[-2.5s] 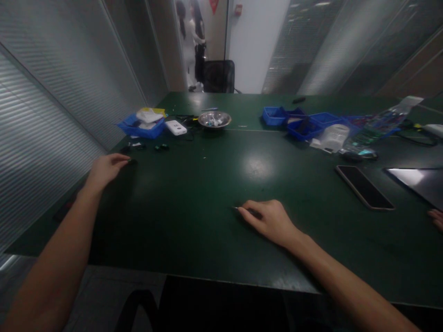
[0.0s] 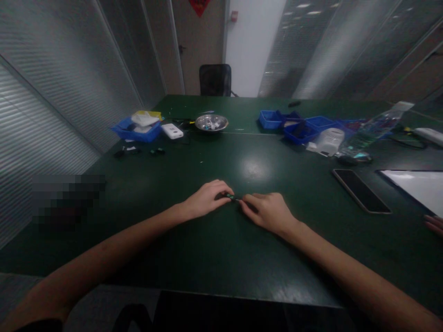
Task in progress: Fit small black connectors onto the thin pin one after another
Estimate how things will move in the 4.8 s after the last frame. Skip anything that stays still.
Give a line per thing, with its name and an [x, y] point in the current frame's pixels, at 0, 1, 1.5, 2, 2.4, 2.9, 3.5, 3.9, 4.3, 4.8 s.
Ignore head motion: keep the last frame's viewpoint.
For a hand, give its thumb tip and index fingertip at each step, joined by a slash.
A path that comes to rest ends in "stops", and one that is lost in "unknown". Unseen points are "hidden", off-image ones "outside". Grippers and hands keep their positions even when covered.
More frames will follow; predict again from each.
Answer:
small black connector: [224, 196] [222, 186] [221, 186] [222, 188] [210, 185] [145, 160] stops
thin metal pin: [237, 200] [233, 189] [235, 189] [232, 186] [244, 180] stops
left hand: [231, 200]/[235, 197] [229, 191]/[232, 189] [228, 191]/[231, 189] [230, 194]/[232, 190] [206, 185]/[215, 183] [141, 166]/[142, 157] [136, 157]/[132, 155] [141, 158]/[138, 153] stops
right hand: [242, 203]/[245, 205] [238, 192]/[237, 193] [240, 191]/[240, 193] [236, 188]/[236, 191] [248, 183]/[246, 186] stops

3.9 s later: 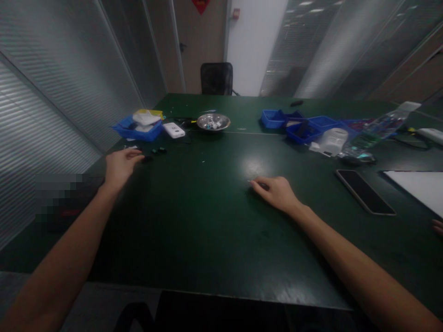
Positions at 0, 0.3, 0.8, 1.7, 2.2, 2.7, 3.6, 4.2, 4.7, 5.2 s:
left hand: [144, 158]/[141, 153] [140, 156]/[140, 152] [142, 157]/[139, 151] [150, 159]/[146, 156] [149, 159]/[146, 156] [150, 160]/[146, 156] [147, 160]/[145, 157] [148, 162]/[150, 156] unknown

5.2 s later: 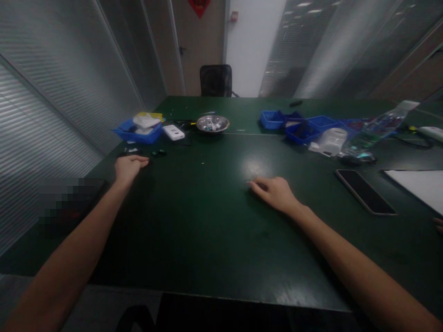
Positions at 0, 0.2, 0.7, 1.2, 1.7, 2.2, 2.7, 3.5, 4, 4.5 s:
small black connector: [147, 163] [149, 161] [208, 187] [224, 199] [223, 198] [222, 197] [200, 198] [152, 163] stops
thin metal pin: [248, 182] [249, 182] [246, 187] [239, 199] [237, 198] [231, 192] [240, 188] stops
left hand: [147, 163]/[144, 159] [148, 163]/[147, 158] [214, 189]/[219, 178] [231, 204]/[232, 199] [231, 203]/[232, 199] [231, 203]/[231, 200] [196, 198]/[204, 195] [146, 168]/[142, 168] [148, 162]/[147, 156] [151, 164]/[150, 160]
right hand: [252, 184]/[253, 187] [252, 184]/[253, 187] [250, 189]/[251, 192] [246, 201]/[246, 202] [243, 200]/[243, 203] [236, 196]/[235, 198] [247, 191]/[245, 194] [245, 193]/[244, 196] stops

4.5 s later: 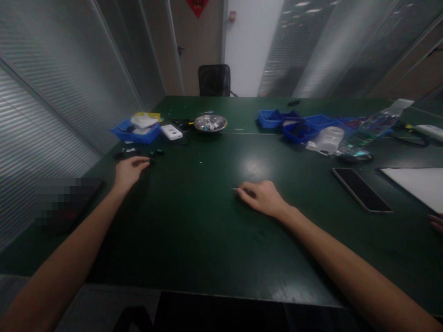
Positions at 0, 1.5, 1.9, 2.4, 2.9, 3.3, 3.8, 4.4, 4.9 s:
small black connector: [148, 163] [216, 198] [214, 198] [215, 199] [214, 199] [214, 200] [160, 167] [131, 163] [131, 163]
thin metal pin: [235, 189] [232, 199] [223, 195] [230, 199] [228, 199] [227, 194] [232, 192] stops
left hand: [148, 164]/[147, 160] [222, 202]/[225, 197] [223, 204]/[225, 201] [222, 204]/[225, 200] [222, 205]/[225, 201] [219, 207]/[224, 202] [159, 170]/[164, 166] [126, 167]/[117, 170] [127, 160]/[125, 157]
right hand: [239, 192]/[240, 194] [236, 201]/[238, 203] [229, 199]/[228, 201] [235, 201]/[236, 203] [233, 201]/[234, 204] [232, 197]/[230, 199] [237, 197]/[235, 198] stops

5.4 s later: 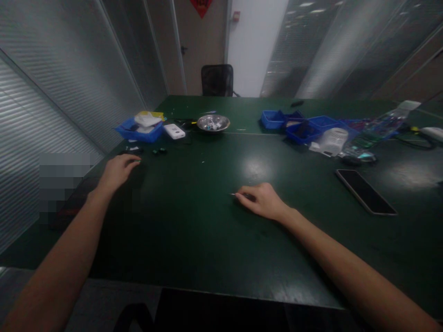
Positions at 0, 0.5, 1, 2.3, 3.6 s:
small black connector: [136, 161] [136, 161] [134, 163] [218, 196] [216, 197]
left hand: [139, 163]/[140, 160] [136, 162]/[133, 159] [134, 163]/[130, 161] [223, 200]/[228, 194] [221, 200]/[225, 198]

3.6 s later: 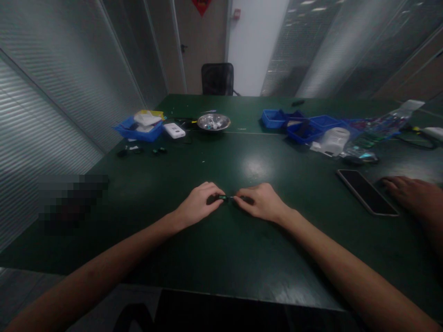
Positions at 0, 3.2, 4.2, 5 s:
small black connector: [217, 197] [143, 164] stops
thin metal pin: [232, 197] [246, 262] [235, 213] [235, 213]
left hand: [222, 201]/[226, 198] [133, 164]/[133, 158] [139, 160]/[136, 155] [146, 162]/[144, 159]
right hand: [237, 200]/[238, 201] [269, 271]/[257, 256] [242, 217]/[239, 216] [242, 217]/[240, 217]

